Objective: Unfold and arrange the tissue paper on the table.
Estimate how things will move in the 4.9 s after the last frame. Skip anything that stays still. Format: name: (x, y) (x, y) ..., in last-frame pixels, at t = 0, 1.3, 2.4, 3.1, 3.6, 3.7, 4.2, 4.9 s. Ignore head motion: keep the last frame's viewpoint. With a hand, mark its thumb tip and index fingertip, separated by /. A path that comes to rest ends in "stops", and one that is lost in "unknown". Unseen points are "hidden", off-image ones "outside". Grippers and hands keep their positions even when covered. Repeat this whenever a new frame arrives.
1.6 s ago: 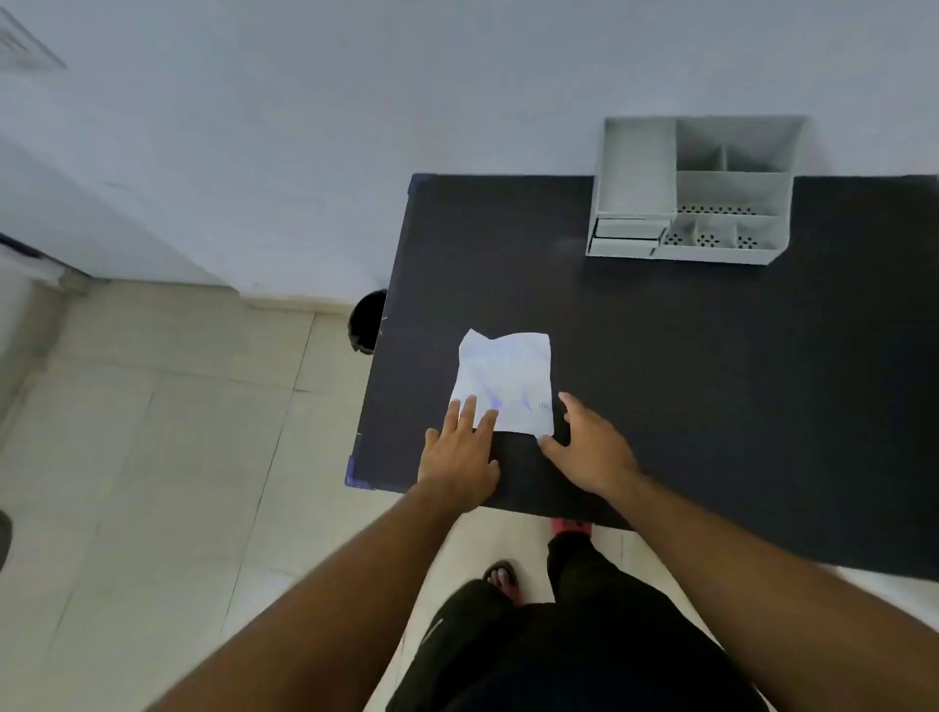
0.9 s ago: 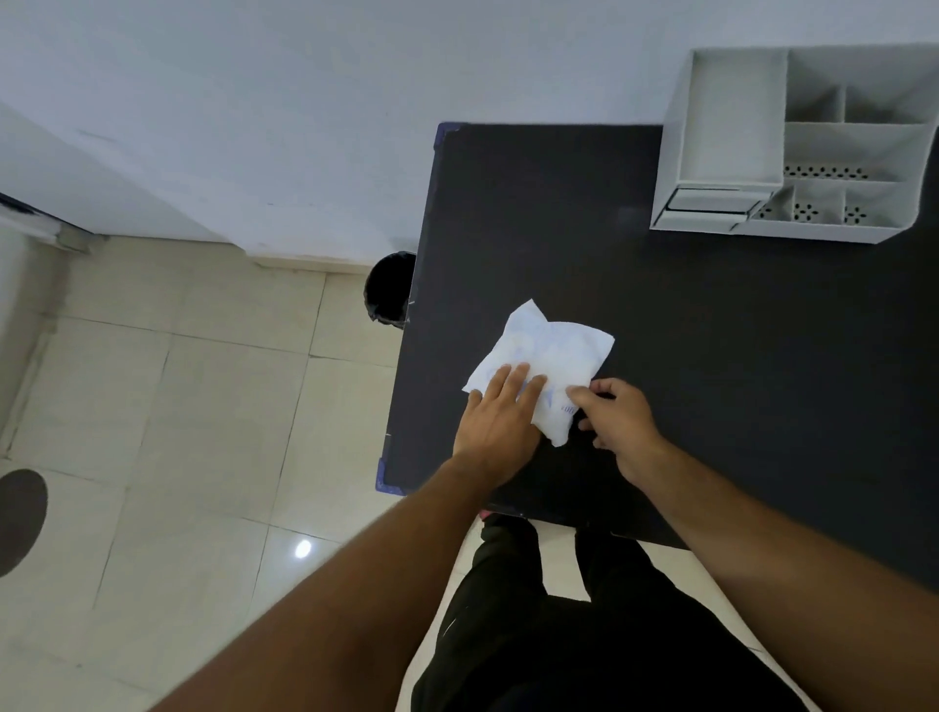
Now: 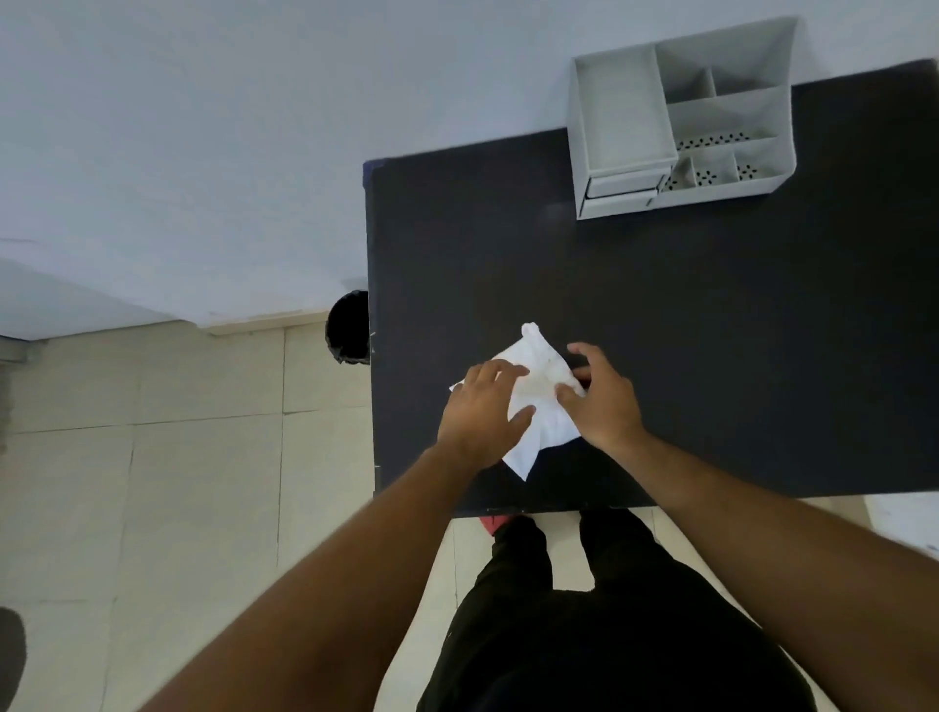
white paper packet with blue print: (531, 396) (524, 363) (508, 358) (528, 368) (531, 380) (527, 379) (502, 300) (505, 349)
left hand: (535, 403)/(521, 364) (530, 401)/(510, 347) (536, 365)/(543, 374) (524, 372)/(537, 385) (486, 367)/(472, 365) (483, 360)/(471, 361) (466, 352)/(474, 336) (453, 368)/(448, 369)
right hand: (558, 384)/(574, 345) (561, 363)/(573, 350) (560, 370)/(558, 367) (597, 375)/(592, 371) (592, 356)/(590, 349) (588, 357)/(583, 356) (590, 323)/(583, 318) (556, 332)/(562, 325)

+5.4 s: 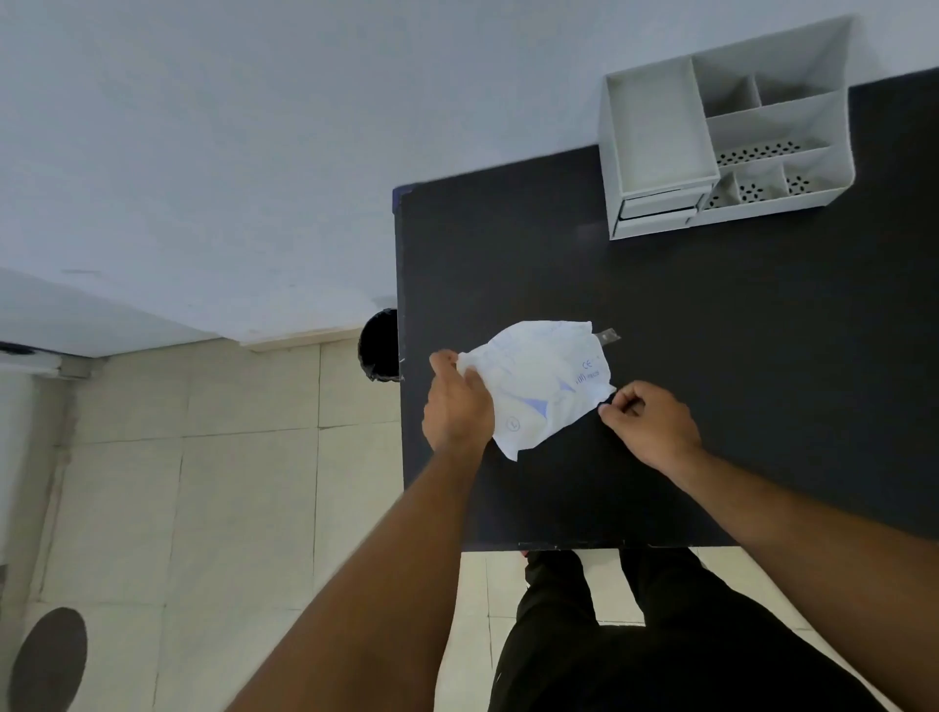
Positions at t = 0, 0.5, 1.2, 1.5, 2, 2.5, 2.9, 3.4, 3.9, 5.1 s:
white paper packet with blue print: (537, 382) (541, 385) (569, 359) (560, 370) (543, 374) (564, 356) (569, 347) (563, 371) (530, 393) (503, 389)
left hand: (465, 367)/(451, 360) (486, 408)/(487, 418) (535, 347)/(529, 349) (522, 352)/(495, 336) (494, 349)/(496, 366) (528, 293)/(526, 308) (527, 283)/(525, 290) (497, 330)/(508, 337) (516, 404)/(491, 371) (538, 373)/(521, 340)
right hand: (603, 408)/(612, 409) (599, 386)/(612, 398) (603, 399)/(607, 409) (606, 399)/(609, 410) (604, 394)/(603, 402) (609, 394)/(615, 407) (611, 396)/(621, 409) (612, 401)/(619, 412) (575, 434)/(566, 427) (580, 363)/(592, 369)

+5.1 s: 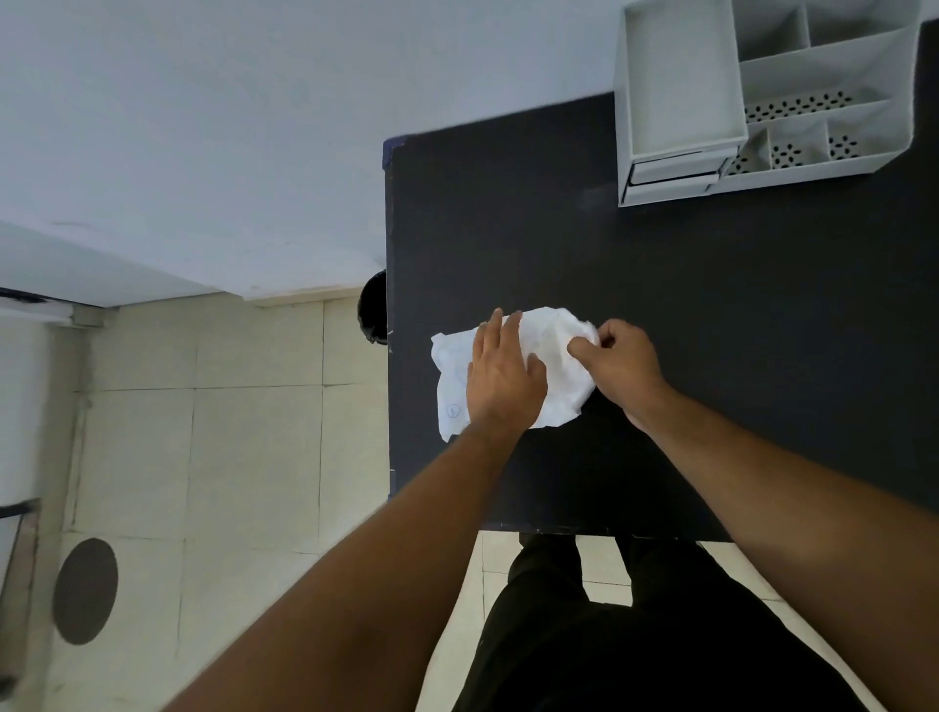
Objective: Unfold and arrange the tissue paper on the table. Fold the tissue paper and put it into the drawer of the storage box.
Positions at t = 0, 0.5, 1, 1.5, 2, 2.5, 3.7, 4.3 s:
white paper packet with blue print: (491, 370) (492, 363) (494, 363) (495, 349) (499, 356) (500, 353) (497, 336) (499, 339)
white tissue paper wad: (569, 364) (578, 363) (580, 363) (577, 357) (582, 364) (589, 367) (601, 341) (641, 318)
left hand: (529, 355)/(514, 318) (545, 353)/(525, 317) (544, 351)/(524, 317) (542, 374)/(521, 346) (538, 374)/(515, 339) (545, 375)/(520, 340) (540, 349)/(522, 315) (562, 336)/(522, 305)
right hand: (575, 346)/(588, 353) (589, 334)/(588, 338) (582, 349)/(592, 319) (565, 359)/(578, 332) (570, 387)/(586, 340) (592, 365)/(608, 338) (608, 352)/(639, 316) (652, 344)/(672, 307)

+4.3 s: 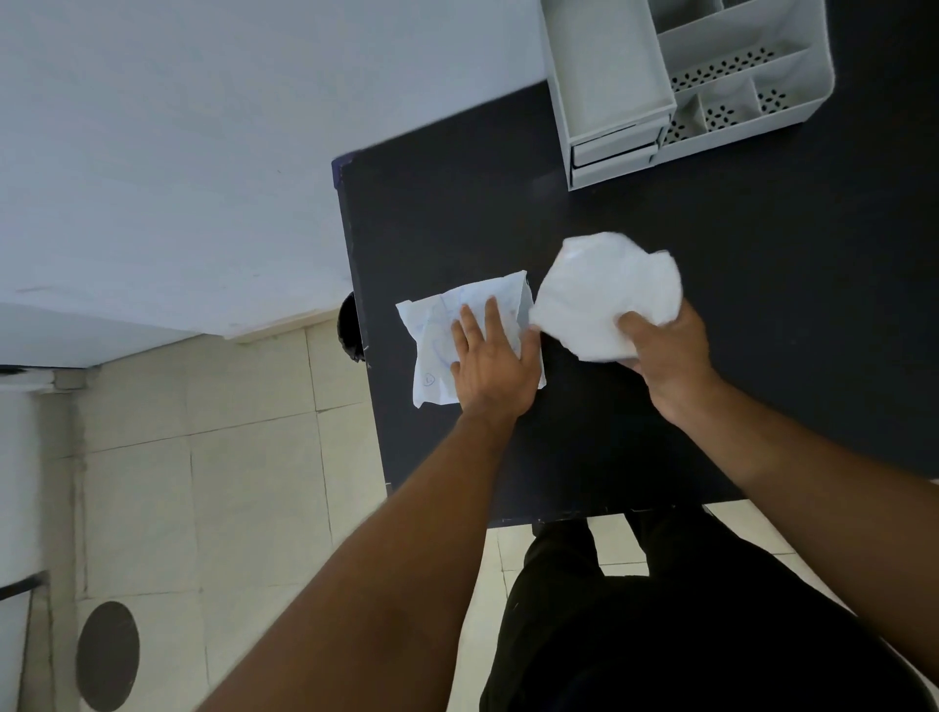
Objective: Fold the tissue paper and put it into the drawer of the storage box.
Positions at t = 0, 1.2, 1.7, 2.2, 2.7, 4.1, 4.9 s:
white tissue paper wad: (605, 295) (546, 295) (581, 317) (580, 313) (563, 299) (646, 288) (617, 320)
left hand: (531, 325)/(489, 300) (538, 295)/(548, 300) (567, 313)/(564, 310) (603, 350)/(597, 316) (579, 319)/(569, 299) (652, 295)/(614, 281) (636, 325)/(592, 311)
right hand: (619, 320)/(632, 281) (589, 347)/(555, 283) (603, 322)/(606, 314) (608, 283)/(614, 266) (578, 333)/(618, 282) (700, 199)/(685, 225) (663, 247)/(655, 241)

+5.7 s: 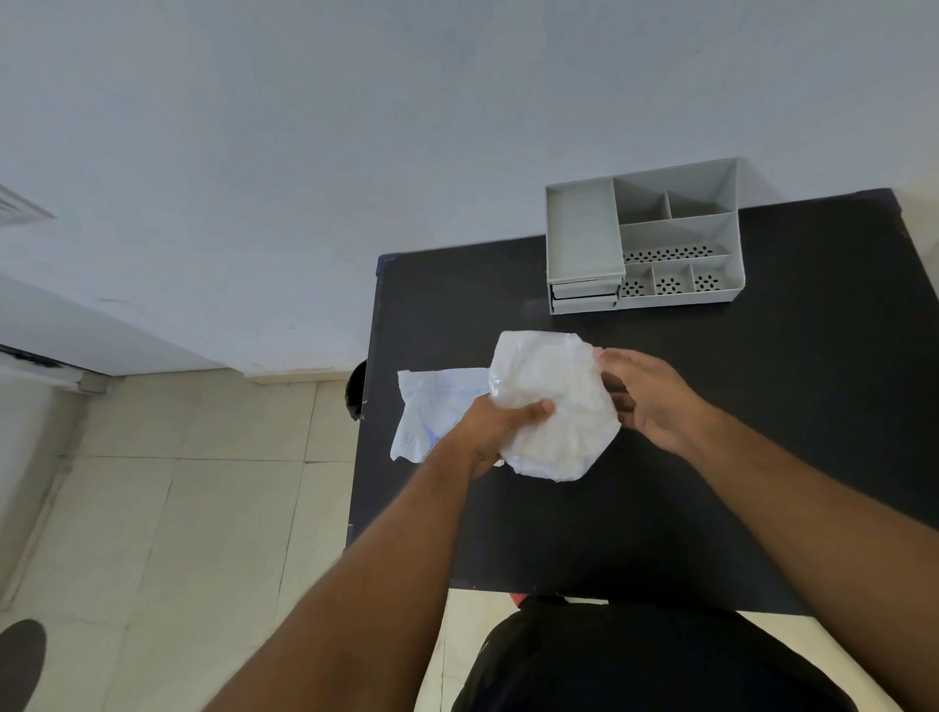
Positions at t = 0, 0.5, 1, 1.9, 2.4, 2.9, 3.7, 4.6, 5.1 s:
white tissue paper wad: (553, 402) (545, 385) (545, 375) (525, 367) (496, 330) (499, 335) (490, 357) (571, 349) (589, 339)
small grey plastic drawer: (585, 289) (585, 289) (585, 289) (585, 289) (585, 288) (586, 297) (589, 332) stops
left hand: (555, 406)/(540, 400) (556, 384)/(537, 386) (545, 380)/(538, 380) (534, 385)/(521, 377) (501, 333)/(486, 333) (500, 337)/(484, 338) (485, 357)/(477, 359) (560, 356)/(542, 355) (563, 325)/(546, 332)
right hand: (593, 359)/(593, 359) (579, 367)/(585, 373) (569, 391)/(576, 372) (561, 367)/(556, 375) (582, 281)/(579, 290) (578, 314)/(573, 320) (587, 379)/(584, 389) (599, 347)/(611, 327) (603, 333)/(614, 316)

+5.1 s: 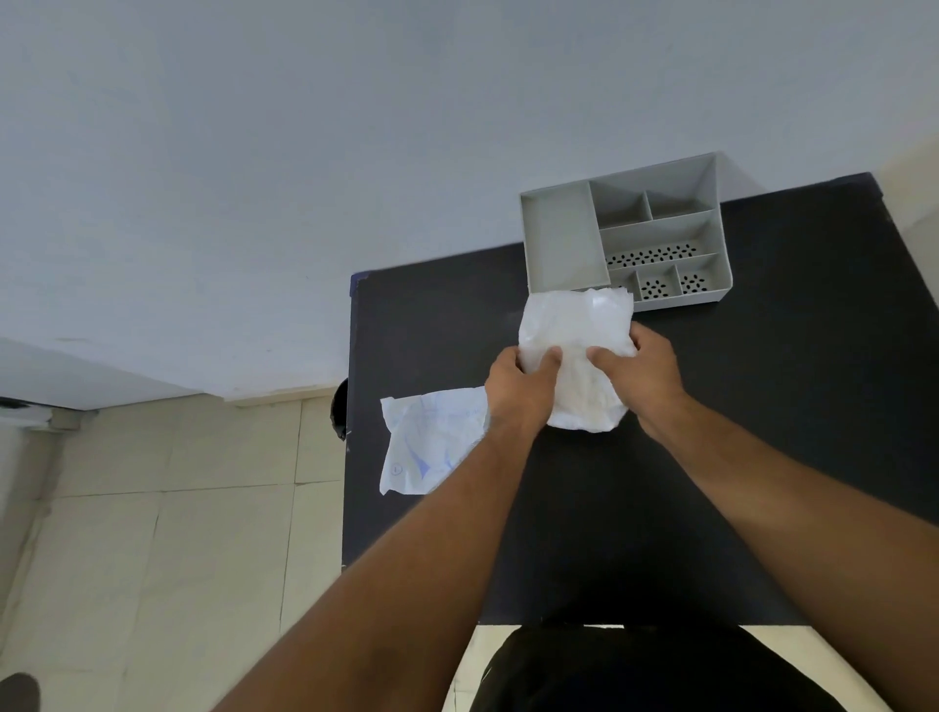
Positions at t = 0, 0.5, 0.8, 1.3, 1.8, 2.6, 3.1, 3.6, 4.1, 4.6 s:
white tissue paper wad: (578, 357) (573, 350) (578, 352) (579, 356) (578, 352) (580, 345) (579, 345) (574, 344) stops
left hand: (550, 344)/(532, 350) (533, 315)/(521, 327) (546, 313)/(530, 318) (541, 321)/(527, 314) (553, 320)/(536, 320) (548, 335)/(536, 347) (575, 357)/(518, 344) (556, 358)/(523, 360) (563, 370)/(527, 363) (578, 352)/(526, 347)
right hand: (592, 350)/(602, 331) (595, 309)/(596, 303) (600, 314)/(606, 298) (610, 318)/(613, 303) (596, 314)/(604, 306) (608, 332)/(618, 328) (591, 366)/(616, 339) (591, 355)/(608, 341) (585, 367)/(591, 354) (594, 382)/(583, 366)

